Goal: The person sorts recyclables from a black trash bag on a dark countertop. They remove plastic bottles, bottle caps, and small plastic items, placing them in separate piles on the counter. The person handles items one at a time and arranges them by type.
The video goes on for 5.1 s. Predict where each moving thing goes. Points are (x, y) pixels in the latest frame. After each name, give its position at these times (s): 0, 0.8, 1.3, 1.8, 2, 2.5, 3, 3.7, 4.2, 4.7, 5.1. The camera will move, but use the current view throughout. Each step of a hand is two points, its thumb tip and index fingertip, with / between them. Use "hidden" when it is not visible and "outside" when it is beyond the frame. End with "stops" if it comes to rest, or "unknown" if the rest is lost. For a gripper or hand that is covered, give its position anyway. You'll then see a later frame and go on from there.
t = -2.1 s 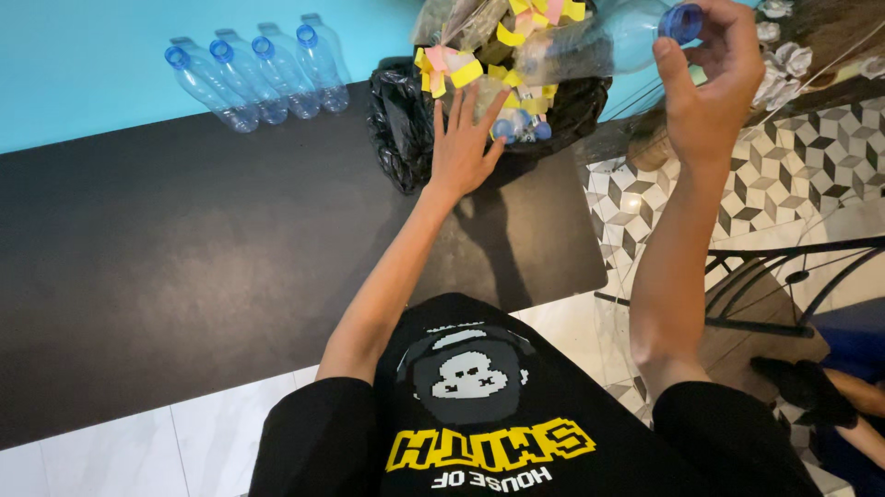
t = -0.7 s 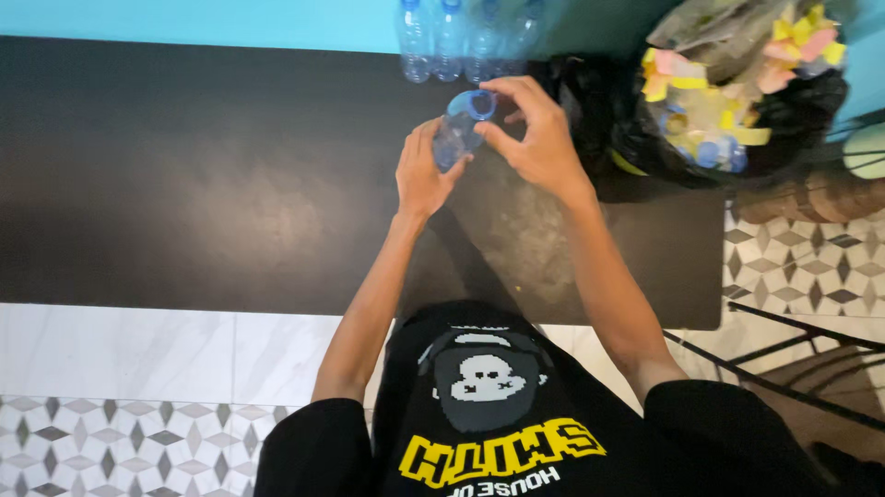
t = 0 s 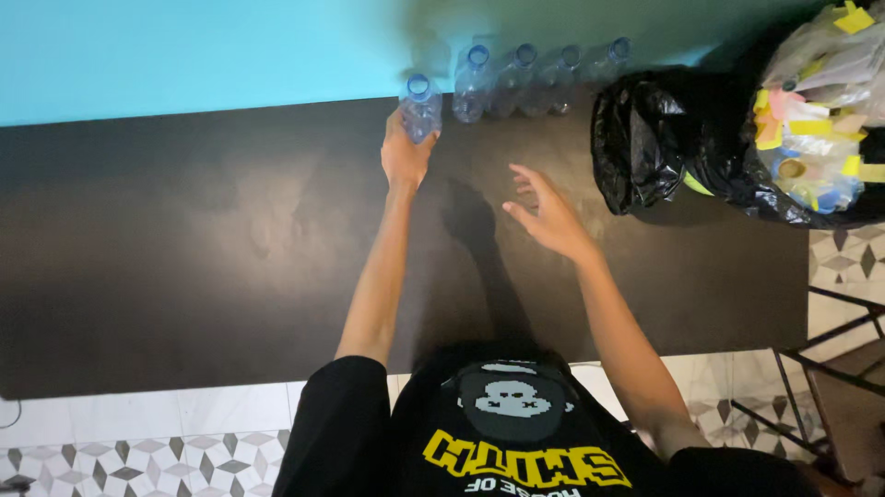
clear plastic bottle: (420, 110) (421, 98) (424, 93) (424, 94) (423, 93) (438, 85) stops
gold bottle cap: (791, 168) (791, 168) (791, 168) (791, 168) (791, 168) (791, 168) (791, 168) (791, 168) (791, 168) (796, 140) (674, 121)
left hand: (436, 135)/(404, 108) (434, 124)/(404, 90) (441, 120)/(405, 90) (442, 120)/(404, 95) (444, 126)/(396, 87) (480, 167)/(443, 130) (582, 156)/(573, 109) (730, 139)/(745, 108) (743, 137)/(740, 115) (742, 142)/(738, 120) (648, 128)/(634, 107)
right hand: (507, 207)/(514, 165) (502, 207)/(507, 174) (506, 206)/(509, 178) (506, 206)/(508, 179) (506, 205)/(510, 179) (540, 207)/(544, 180) (628, 215)/(637, 186) (753, 176)/(765, 145) (729, 185)/(742, 160) (729, 184)/(745, 157) (752, 175)/(756, 156)

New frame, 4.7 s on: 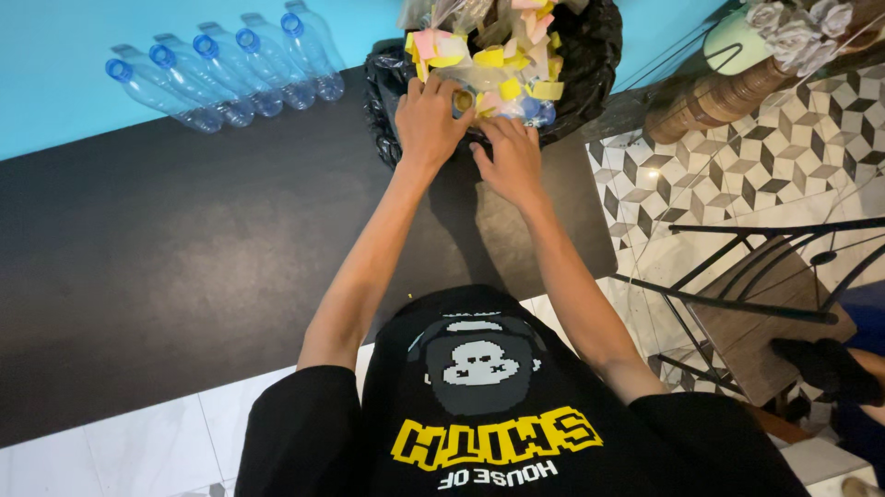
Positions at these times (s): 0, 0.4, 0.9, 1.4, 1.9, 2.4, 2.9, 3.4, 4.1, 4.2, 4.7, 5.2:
gold bottle cap: (463, 99) (370, 98) (335, 149) (340, 137) (351, 125) stops
blue bottle cap: hidden (442, 105) (442, 105) (442, 105) (442, 105) (442, 105) (465, 98) (469, 94) (408, 92) (384, 102) (345, 147) (351, 151)
left hand: (470, 110)/(457, 90) (386, 109)/(367, 92) (349, 157)/(335, 143) (348, 149)/(336, 132) (381, 116)/(368, 93) (440, 101)/(432, 87) (472, 107)/(462, 82) (478, 104)/(454, 93) (417, 107)/(396, 89) (394, 114)/(372, 101) (353, 155)/(335, 146) (356, 158)/(343, 149)
right hand: (474, 149)/(480, 123) (475, 137)/(472, 120) (473, 132)/(466, 124) (476, 145)/(469, 139) (476, 139)/(472, 133) (486, 132)/(481, 125) (489, 132)/(485, 125) (489, 131)/(486, 125) (486, 129)/(482, 121) (485, 129)/(480, 120) (480, 133)/(475, 126) (475, 138)/(469, 132)

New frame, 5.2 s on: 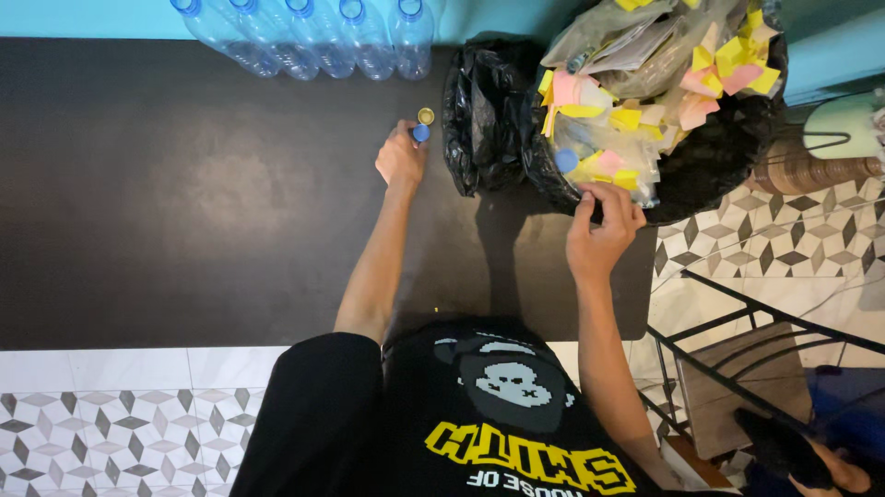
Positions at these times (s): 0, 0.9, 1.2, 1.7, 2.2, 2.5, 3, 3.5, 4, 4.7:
blue bottle cap: (566, 160) (566, 160) (566, 160) (577, 139) (582, 134) (500, 109) (426, 138) (423, 141) (426, 139) (430, 138)
left hand: (423, 143)/(413, 128) (462, 111)/(452, 84) (578, 134)/(566, 106) (580, 150)/(570, 126) (589, 147)/(574, 127) (508, 123)/(492, 107) (432, 147)/(416, 139) (430, 149)/(410, 140) (459, 109)/(441, 96) (601, 139)/(608, 102)
right hand: (586, 195)/(583, 187) (592, 181)/(591, 174) (597, 179)/(596, 173) (596, 179)/(598, 176) (597, 179)/(596, 176) (597, 179)/(595, 177) (590, 188)/(590, 184) (586, 189)/(580, 187) (589, 185)/(586, 181) (597, 182)/(595, 179)

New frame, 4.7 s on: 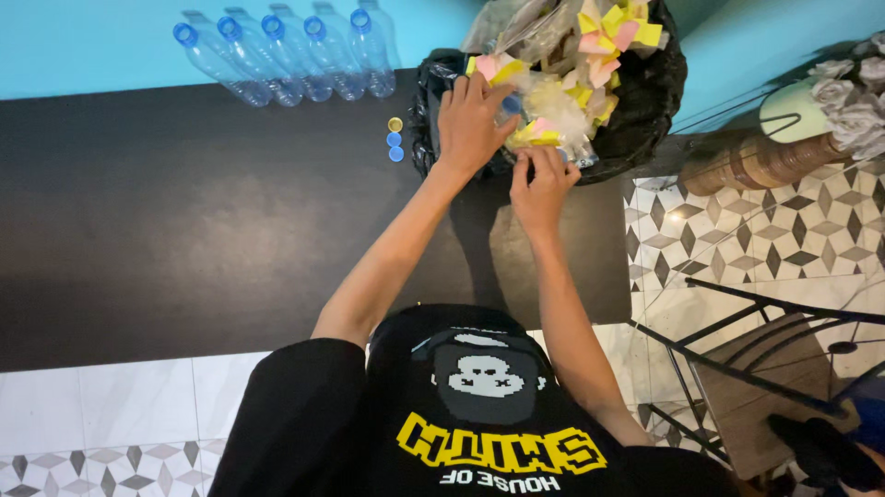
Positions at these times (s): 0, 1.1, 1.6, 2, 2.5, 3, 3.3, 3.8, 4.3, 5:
blue bottle cap: (512, 105) (522, 104) (426, 129) (378, 164) (371, 155) stops
blue bottle cap: hidden hidden hidden hidden hidden hidden hidden (587, 163) (595, 162) (521, 171)
left hand: (515, 120)/(510, 87) (534, 117)/(519, 90) (439, 138)/(415, 119) (385, 169)/(367, 159) (374, 158)/(359, 145) (365, 153)/(353, 138) (400, 111)/(400, 92) (553, 167)/(556, 159) (549, 175)/(555, 165) (526, 176)/(513, 155)
right hand: (521, 158)/(519, 156) (522, 161)/(523, 158) (519, 163)/(517, 157) (513, 169)/(509, 165) (505, 169)/(502, 164) (508, 169)/(505, 161) (539, 163)/(532, 157) (585, 169)/(594, 154) (599, 159)/(606, 152) (533, 171)/(539, 160)

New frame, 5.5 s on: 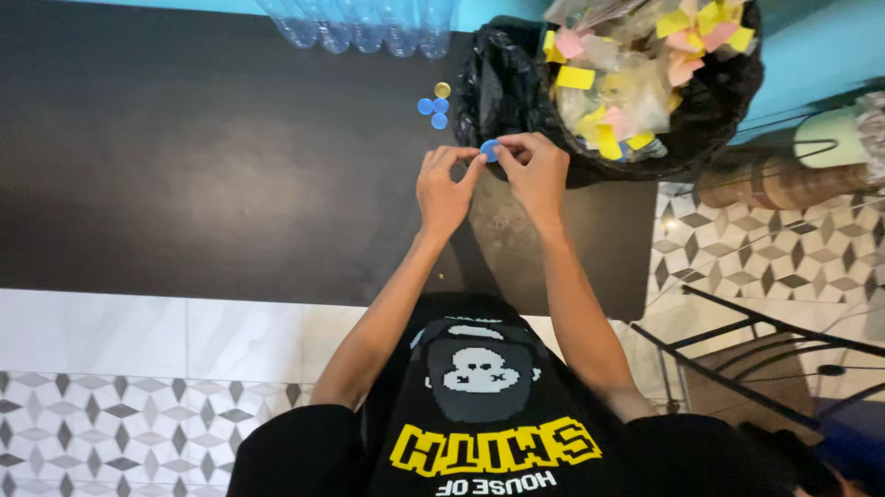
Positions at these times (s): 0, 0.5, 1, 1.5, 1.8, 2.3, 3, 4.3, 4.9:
blue bottle cap: (489, 150) (411, 141) (405, 130) (406, 125) (417, 117) stops
blue bottle cap: hidden hidden (615, 157) (615, 157) (615, 157) (615, 157) (636, 130) (603, 119) (481, 123)
left hand: (480, 161)/(472, 157) (405, 142)/(401, 145) (402, 135)/(396, 135) (403, 131)/(398, 132) (406, 132)/(401, 132) (403, 118)/(401, 120) (555, 116)/(564, 110) (527, 131)/(533, 118) (475, 128)/(473, 124)
right hand: (497, 150)/(502, 141) (471, 163)/(472, 156) (477, 177)/(478, 170) (475, 174)/(476, 168) (478, 173)/(479, 167) (539, 151)/(542, 143) (639, 137)/(645, 128) (615, 115)/(624, 112) (489, 119)/(494, 116)

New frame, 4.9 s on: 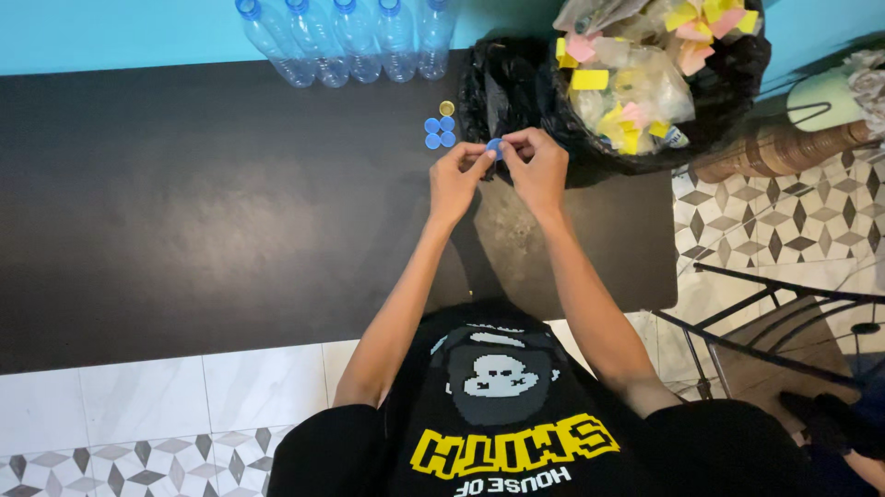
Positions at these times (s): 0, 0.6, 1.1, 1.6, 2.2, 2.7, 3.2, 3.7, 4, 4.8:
blue bottle cap: (495, 148) (435, 129) (410, 118) (409, 115) (424, 108) stops
crumpled clear plastic wrapper: (643, 94) (643, 94) (643, 94) (643, 94) (643, 94) (643, 94) (616, 97) (602, 90) (605, 90) (580, 108)
left hand: (491, 153)/(487, 149) (428, 133)/(422, 134) (407, 122)/(399, 124) (404, 122)/(399, 118) (401, 116)/(401, 113) (438, 149)/(442, 142) (495, 150)/(495, 137) (547, 121)/(515, 102) (551, 121)/(520, 97) (527, 154)/(501, 132)
right hand: (503, 143)/(508, 139) (485, 153)/(487, 148) (492, 169)/(492, 161) (490, 174)/(490, 165) (507, 168)/(506, 158) (632, 133)/(624, 133) (616, 131)/(610, 118) (594, 128)/(599, 115) (597, 131)/(599, 124) (556, 160)/(552, 148)

